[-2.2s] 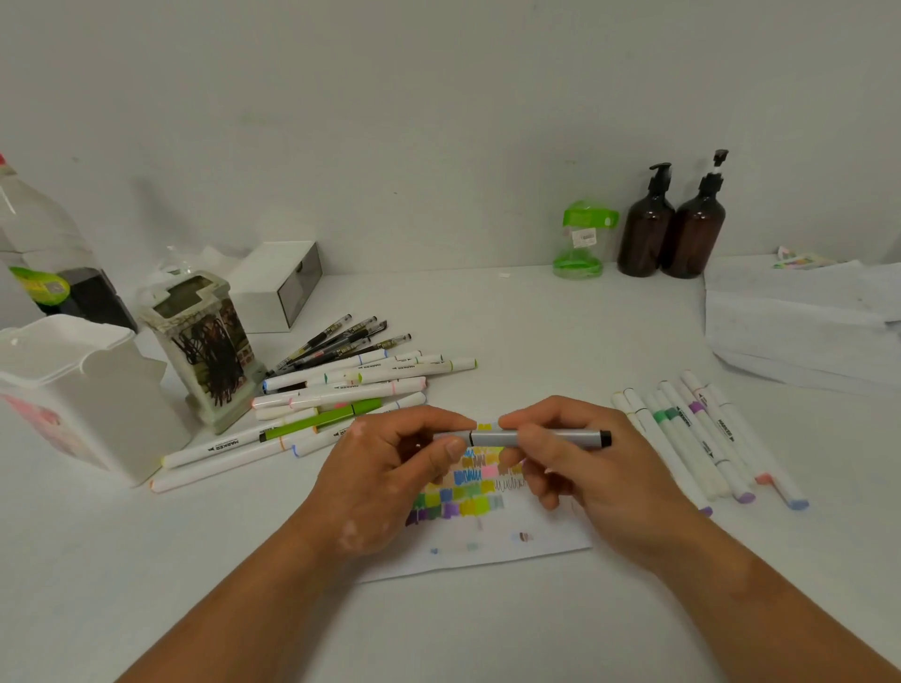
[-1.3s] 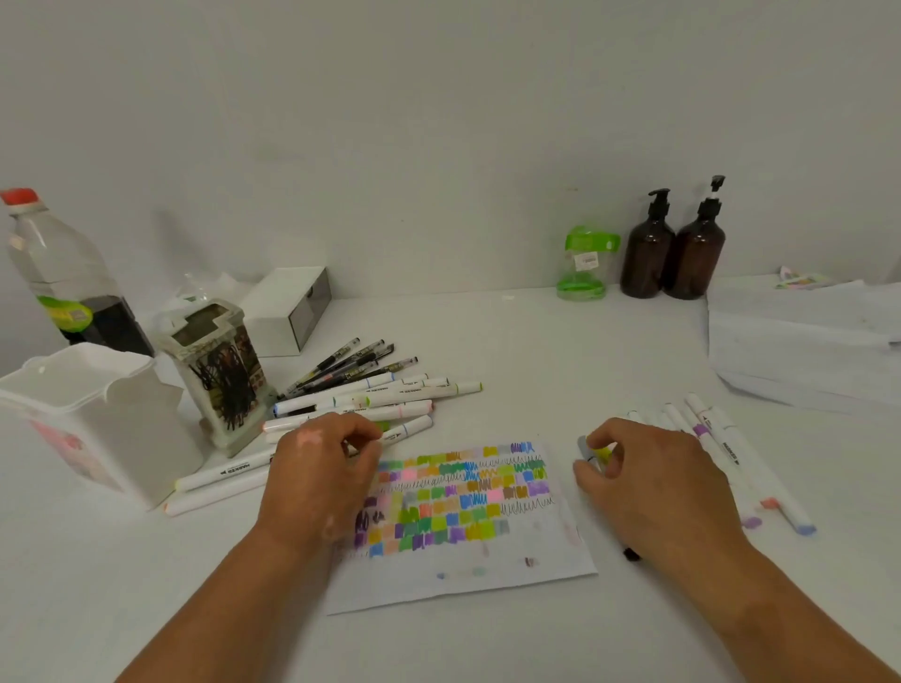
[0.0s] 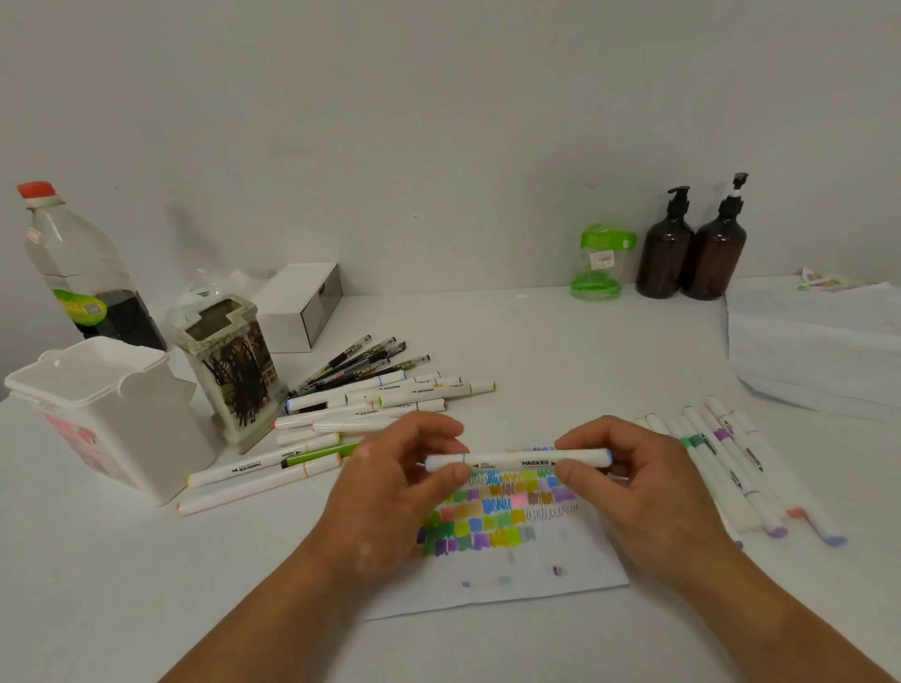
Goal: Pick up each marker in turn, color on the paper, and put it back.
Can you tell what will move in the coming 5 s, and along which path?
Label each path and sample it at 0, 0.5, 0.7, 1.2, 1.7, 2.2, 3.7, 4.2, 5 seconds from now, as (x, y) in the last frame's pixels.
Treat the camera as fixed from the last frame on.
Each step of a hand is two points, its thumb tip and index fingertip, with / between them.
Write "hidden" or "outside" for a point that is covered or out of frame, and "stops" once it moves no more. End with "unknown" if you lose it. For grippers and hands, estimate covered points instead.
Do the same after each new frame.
white marker with blue tip: (518, 460) (539, 476) (561, 483) (581, 481) (578, 491) (579, 488) (617, 454) (572, 474) (560, 543)
paper with colored swatches: (489, 525) (489, 525) (489, 525) (460, 514) stops
left hand: (467, 471)/(465, 436) (503, 484)/(518, 479) (530, 509)/(531, 476) (504, 545)/(494, 470) (507, 553)/(494, 472) (506, 553)/(494, 473) (487, 484)/(488, 472) (500, 502)/(511, 478) (490, 499)/(506, 459)
right hand: (562, 470)/(556, 453) (538, 483)/(544, 475) (533, 493)/(542, 489) (532, 496)/(537, 499) (532, 509)/(533, 509) (535, 505)/(538, 507) (572, 459)/(576, 463) (542, 483)/(544, 484) (534, 525)/(524, 504)

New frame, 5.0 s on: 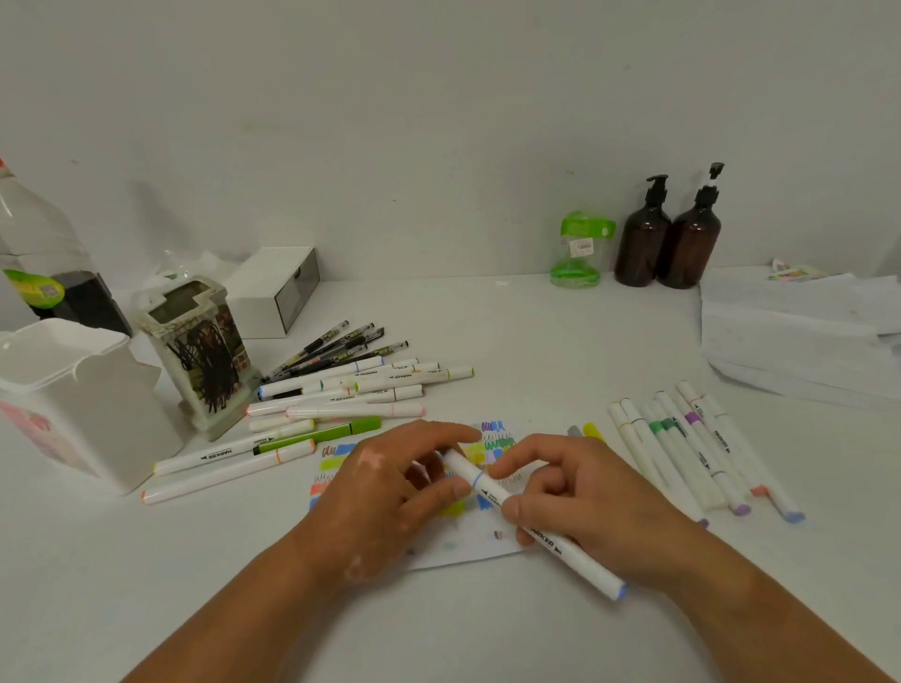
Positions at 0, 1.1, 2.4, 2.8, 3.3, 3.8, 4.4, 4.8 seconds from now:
white marker with blue tip: (532, 524) (579, 432) stops
white marker with orange tip: (229, 472) (231, 469) (484, 444) (517, 457) (567, 454) (561, 463) stops
left hand: (465, 482)/(481, 442) (272, 464)/(274, 443) (429, 452)/(425, 440) (479, 474)/(490, 463) (501, 546)/(477, 448) (487, 547)/(464, 461) stops
right hand: (507, 506)/(497, 486) (493, 518)/(497, 511) (523, 445)/(529, 437) (501, 474)/(501, 460) (527, 458)/(500, 455) (506, 487)/(509, 491) (507, 493)/(509, 493) (508, 491)/(515, 497)

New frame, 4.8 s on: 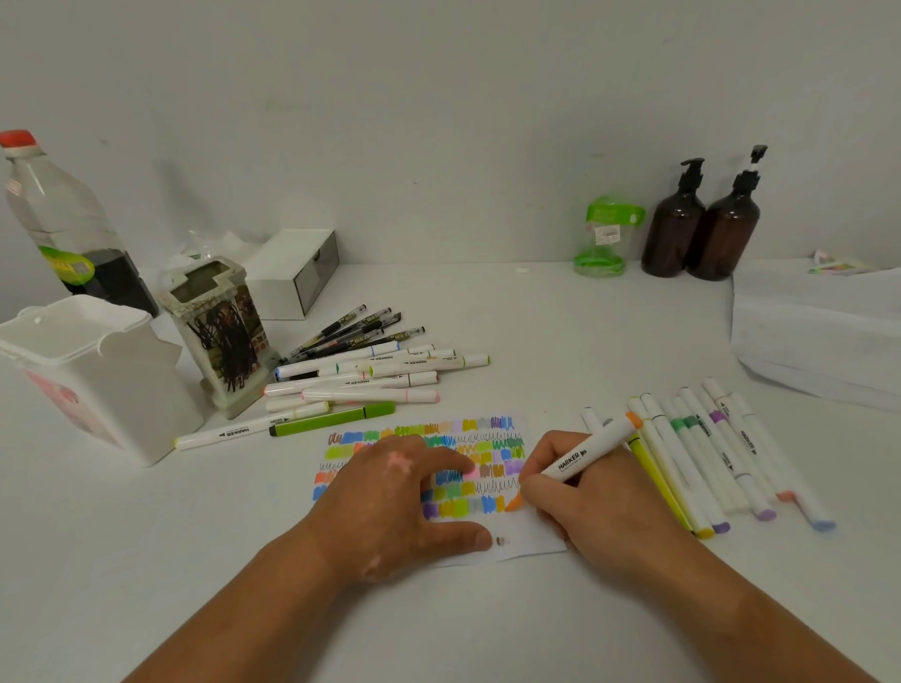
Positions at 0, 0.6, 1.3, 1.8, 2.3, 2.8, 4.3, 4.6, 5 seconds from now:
white marker with orange tip: (577, 459) (620, 432) (604, 426) (558, 448) (529, 478) (596, 480) (588, 422) stops
green marker with black end: (332, 418) (332, 418) (332, 418) (332, 418) (332, 418) (332, 418) (468, 421) (479, 420) (525, 439)
left hand: (497, 534)/(477, 453) (479, 485)/(466, 434) (465, 459)/(472, 443) (483, 477)/(497, 448) (447, 451)/(472, 436) (465, 459)/(470, 439) (480, 451)/(476, 427) (474, 444)/(463, 416) (500, 455)/(519, 447)
right hand: (521, 483)/(527, 489) (548, 443)/(558, 448) (560, 434)/(552, 430) (528, 458)/(522, 456) (568, 413)/(522, 459) (568, 452)/(572, 432) (493, 489)/(511, 447) (509, 466)/(514, 449) (529, 456)/(531, 444)

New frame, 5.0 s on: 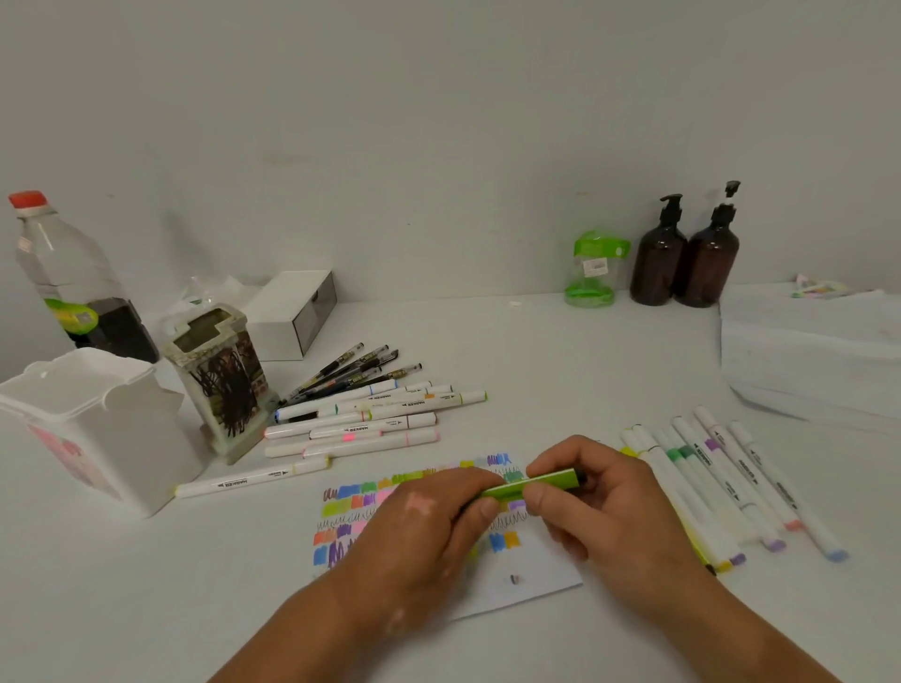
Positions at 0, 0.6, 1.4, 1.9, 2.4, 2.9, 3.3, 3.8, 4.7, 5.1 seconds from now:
green marker with black end: (517, 489) (592, 477) (553, 507) (556, 505) (561, 506) (581, 476) (570, 474) (545, 491) (585, 491) (564, 465)
left hand: (498, 495)/(517, 486) (541, 582)/(509, 488) (506, 569)/(490, 499) (508, 567)/(490, 496) (510, 571)/(490, 496) (433, 479)/(454, 454) (470, 492)/(482, 485) (479, 505)/(501, 486) (451, 490)/(459, 474) (289, 471)/(296, 444)
right hand: (526, 495)/(527, 484) (564, 475)/(561, 479) (511, 515)/(516, 519) (518, 517)/(523, 523) (521, 517)/(528, 525) (547, 478)/(543, 482) (546, 480)/(543, 476) (523, 498)/(521, 485) (568, 490)/(577, 474) (541, 496)/(549, 490)

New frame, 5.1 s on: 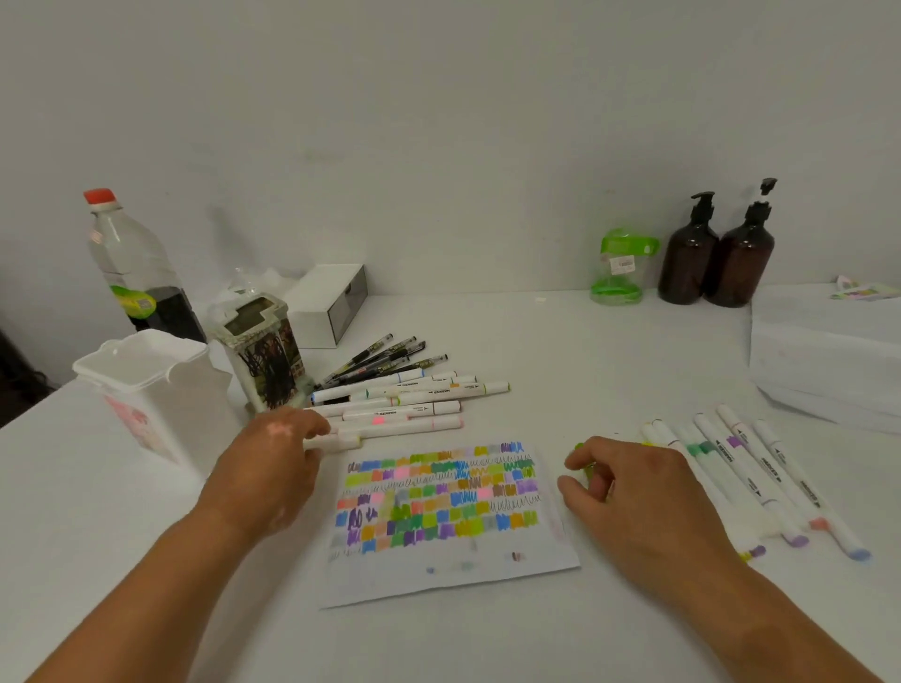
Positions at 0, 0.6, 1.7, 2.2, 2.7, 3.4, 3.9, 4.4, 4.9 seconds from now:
white marker with yellow tip: (307, 445) (362, 415) (474, 444) (523, 454) (564, 451) (553, 464) stops
paper with colored swatches: (443, 518) (443, 536) (445, 493) (445, 493) (402, 501) stops
left hand: (325, 448)/(332, 424) (370, 430)/(364, 425) (452, 454)/(462, 424) (501, 476)/(507, 453) (490, 523)/(469, 470) (498, 532)/(484, 457) stops
right hand: (560, 481)/(568, 476) (517, 502)/(522, 499) (526, 442)/(526, 434) (497, 455)/(510, 461) (521, 473)/(521, 476) (509, 491)/(505, 488) (513, 485)/(512, 486) (515, 483)/(517, 485) (508, 488)/(508, 492)

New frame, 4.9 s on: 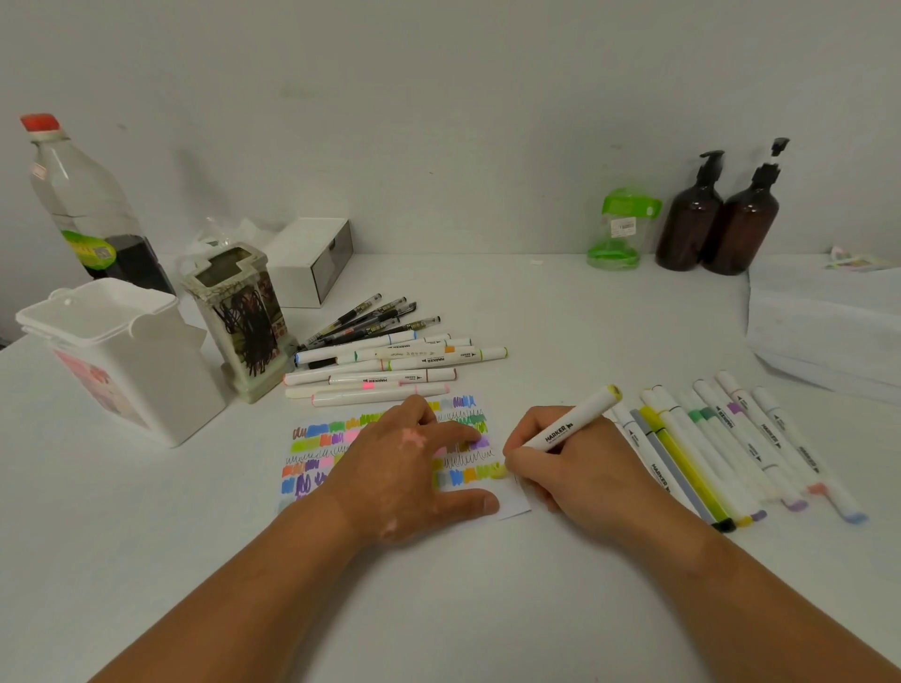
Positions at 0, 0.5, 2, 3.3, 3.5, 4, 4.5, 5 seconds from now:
white marker with yellow tip: (562, 428) (603, 394) (526, 470) (567, 424) (572, 418) hidden hidden hidden
white marker with pale pink tip: (380, 394) (380, 394) (380, 394) (392, 404) (399, 391) (403, 390) (489, 395) (501, 419)
paper with colored swatches: (401, 470) (401, 470) (401, 470) (401, 470) (423, 480) (460, 455) (469, 461) (469, 461)
left hand: (499, 502)/(482, 424) (418, 409)/(429, 370) (454, 432)/(475, 412) (383, 399)/(394, 385) (385, 392)/(400, 374) (433, 404)/(412, 372) (438, 407)/(431, 384) (479, 432)/(496, 417)
right hand: (508, 454)/(509, 457) (543, 397)/(545, 396) (512, 424)/(487, 434) (525, 437)/(529, 416) (470, 505)/(462, 473) (490, 449)/(506, 441) (521, 415)/(526, 401) (489, 436)/(487, 424)

